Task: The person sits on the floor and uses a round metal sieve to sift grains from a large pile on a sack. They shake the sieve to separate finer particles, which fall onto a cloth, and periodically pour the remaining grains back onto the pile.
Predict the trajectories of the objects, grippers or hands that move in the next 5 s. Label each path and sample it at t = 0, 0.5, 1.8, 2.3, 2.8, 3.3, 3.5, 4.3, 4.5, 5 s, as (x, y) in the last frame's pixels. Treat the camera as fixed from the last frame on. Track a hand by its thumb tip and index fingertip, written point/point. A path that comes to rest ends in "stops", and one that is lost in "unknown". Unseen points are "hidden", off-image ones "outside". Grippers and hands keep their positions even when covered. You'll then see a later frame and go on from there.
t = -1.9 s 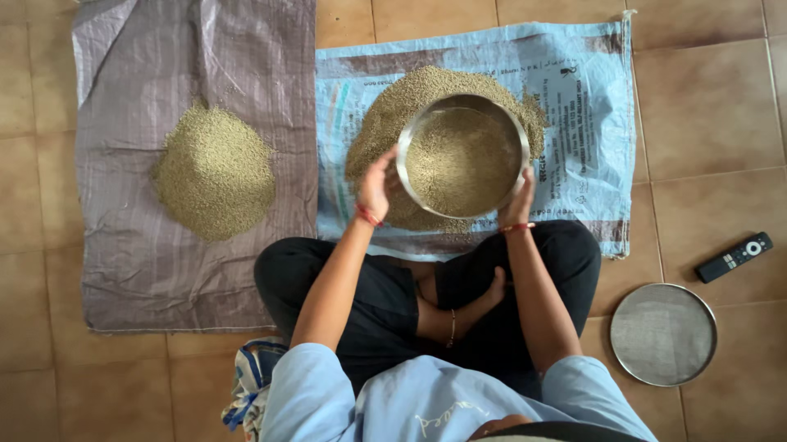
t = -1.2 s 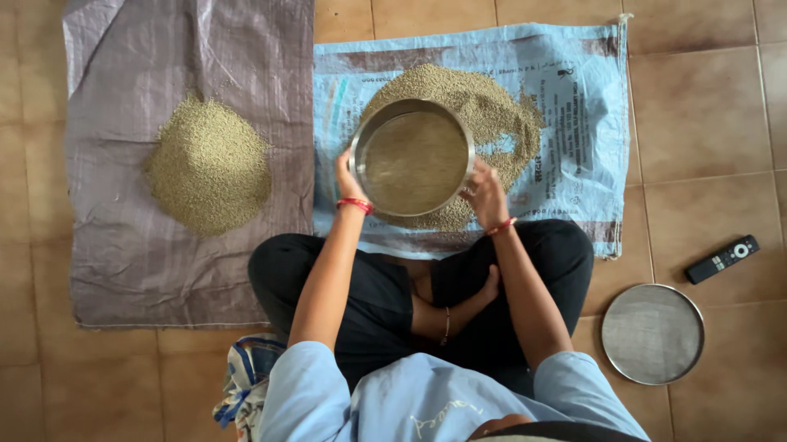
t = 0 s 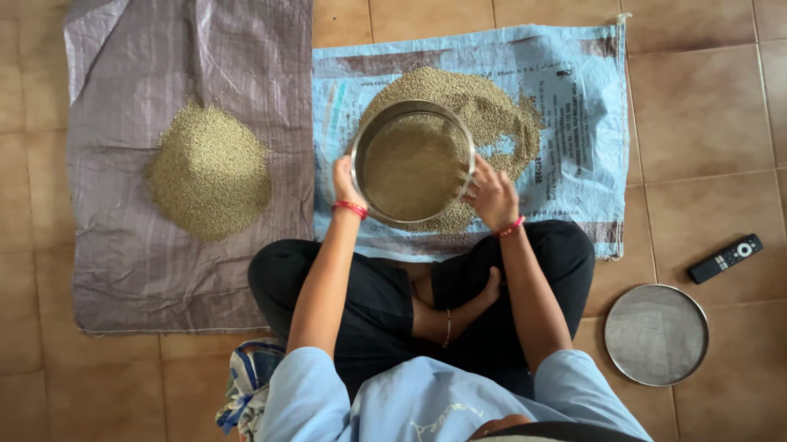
deep round metal sieve: (413, 162) (412, 160) (467, 152) (455, 150) (443, 156) (438, 157) (479, 159) (416, 156) (467, 159) (464, 158)
left hand: (350, 155)/(365, 147) (344, 153)/(363, 147) (392, 161)/(401, 146) (380, 157)/(388, 140) (377, 156)/(381, 148) (372, 155)/(385, 151) (396, 161)/(409, 148) (348, 149)/(362, 138) (387, 161)/(403, 150) (391, 159)/(405, 148)
right hand: (504, 174)/(474, 156) (499, 172)/(471, 155) (533, 163)/(519, 151) (538, 168)/(511, 153) (531, 168)/(498, 156) (528, 168)/(495, 156) (542, 167)/(516, 158) (509, 174)/(476, 163) (539, 169)/(513, 160) (541, 171)/(515, 163)

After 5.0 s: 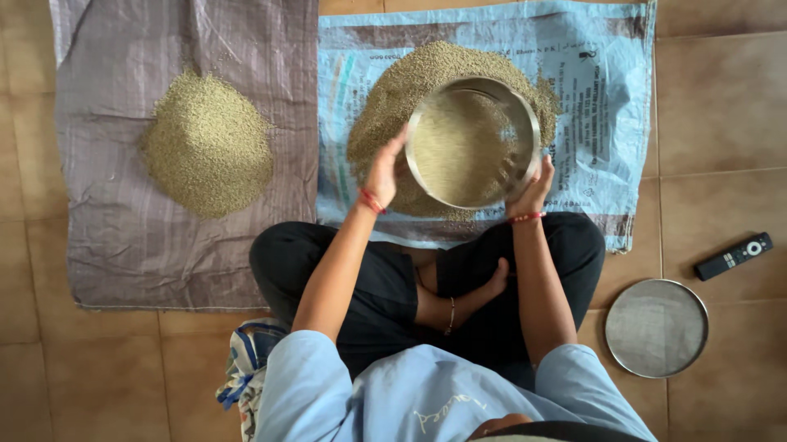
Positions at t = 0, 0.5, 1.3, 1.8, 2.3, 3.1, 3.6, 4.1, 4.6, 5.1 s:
deep round metal sieve: (472, 142) (452, 141) (469, 146) (490, 150) (492, 150) (422, 140) (439, 140) (445, 159) (452, 174) (456, 173)
left hand: (396, 140)/(411, 129) (380, 133)/(395, 121) (389, 139)/(406, 129) (405, 151)/(420, 135) (403, 151)/(421, 138) (353, 132)/(372, 121) (371, 137)/(375, 122) (399, 155)/(388, 140) (401, 167)/(394, 153) (405, 169)/(403, 149)
right hand: (551, 160)/(524, 149) (536, 161)/(510, 144) (541, 164)/(525, 151) (556, 167)/(537, 157) (562, 162)/(543, 148) (521, 165)/(487, 149) (520, 163)/(493, 149) (496, 180)/(499, 158) (503, 179)/(507, 169) (473, 178)/(494, 168)

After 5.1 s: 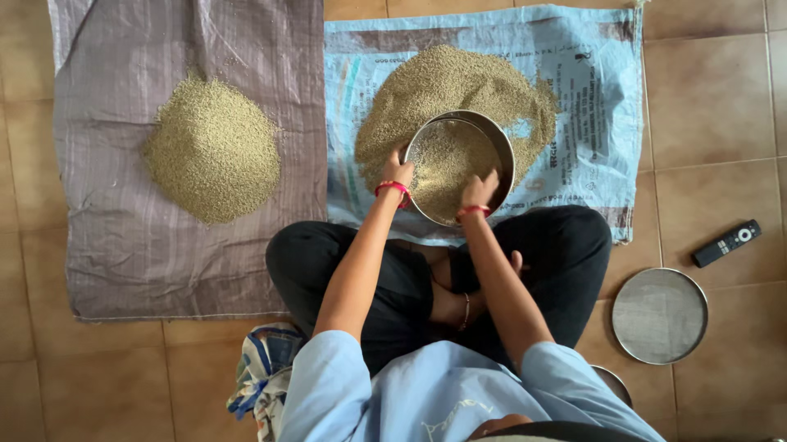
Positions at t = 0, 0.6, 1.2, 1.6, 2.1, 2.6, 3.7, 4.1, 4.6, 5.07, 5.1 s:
left hand: (408, 163)/(405, 142) (414, 148)/(406, 139) (411, 142)/(408, 142) (410, 141)/(409, 141) (413, 140)/(411, 141) (414, 143)/(414, 144) (416, 146)/(416, 141) (417, 146)/(415, 144) stops
right hand: (476, 172)/(496, 162) (442, 191)/(431, 182) (469, 166)/(465, 142) (425, 165)/(414, 159) (451, 212)/(439, 201) (478, 156)/(494, 145) (470, 164)/(460, 148) (458, 163)/(462, 148) (443, 218)/(427, 210) (482, 146)/(486, 134) (481, 146)/(484, 135)

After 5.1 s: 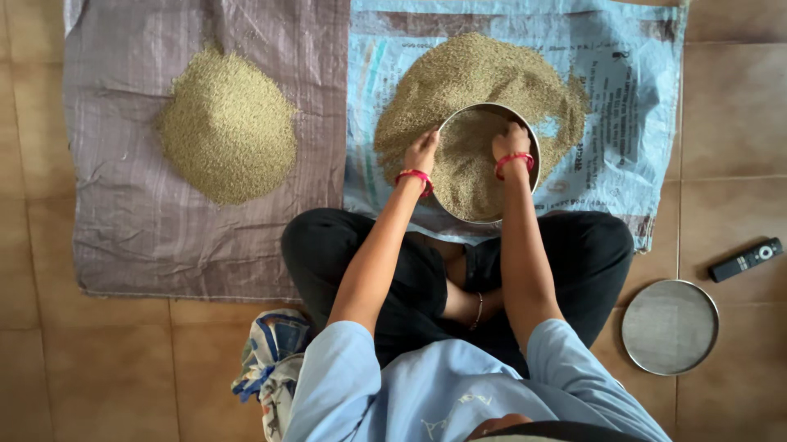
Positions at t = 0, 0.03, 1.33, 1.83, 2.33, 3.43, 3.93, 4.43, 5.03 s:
right hand: (498, 135)/(503, 123) (497, 136)/(500, 124) (495, 150)/(485, 124) (454, 204)/(461, 196) (463, 158)/(455, 148) (464, 149)/(460, 138) (487, 137)/(481, 149) (481, 130)/(473, 120) (466, 152)/(456, 145)

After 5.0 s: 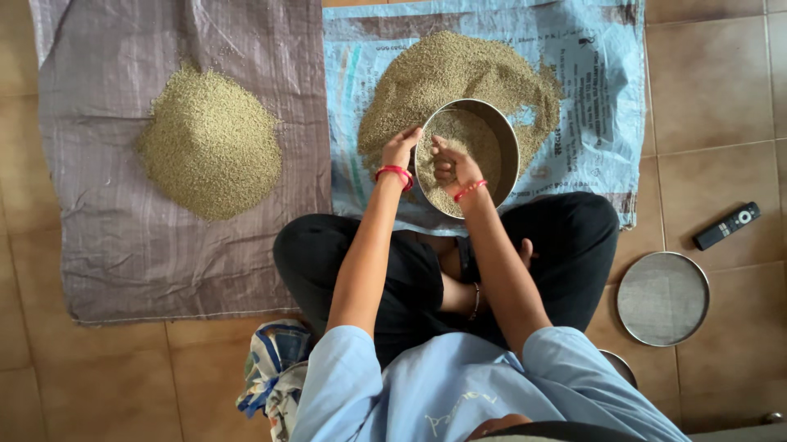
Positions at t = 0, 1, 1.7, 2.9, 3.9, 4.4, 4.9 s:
deep round metal sieve: (466, 158) (470, 164) (466, 166) (462, 168) (461, 165) (455, 170) (453, 170)
right hand: (445, 145)/(434, 139) (438, 156)/(427, 152) (461, 128)/(454, 146) (427, 168)/(415, 157) (456, 147)/(441, 129) (479, 203)/(478, 184) (475, 153)/(478, 137)

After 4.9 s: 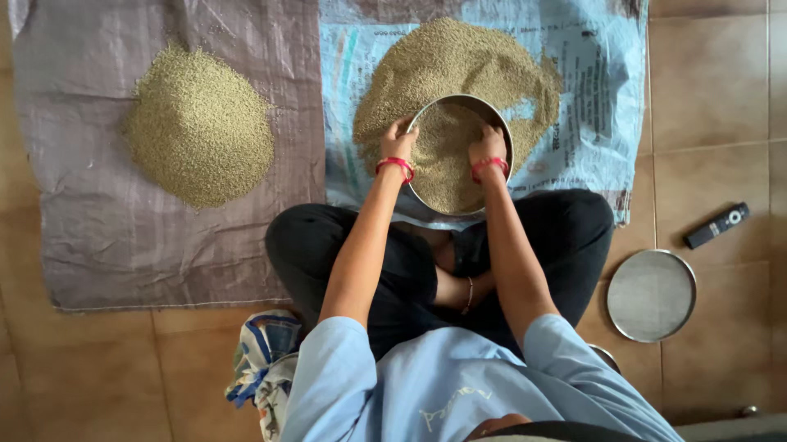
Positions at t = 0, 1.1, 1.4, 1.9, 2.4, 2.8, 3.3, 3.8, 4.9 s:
deep round metal sieve: (456, 155) (460, 153) (460, 148) (446, 122) (434, 108) (455, 107) (466, 110) (481, 113) (486, 117)
left hand: (420, 125)/(414, 113) (417, 121)/(415, 116) (419, 123)/(412, 114) (385, 111)/(380, 102) (352, 92)/(368, 76) (375, 97)/(385, 82) (389, 104)/(400, 93) (397, 117)/(405, 103) (409, 118)/(417, 102)
right hand: (479, 137)/(484, 122) (450, 148)/(433, 139) (515, 134)/(530, 113) (511, 127)/(513, 110) (518, 131)/(496, 104) (528, 126)/(512, 106) (537, 124)/(523, 110) (554, 125)/(531, 113) (566, 129)/(537, 110)

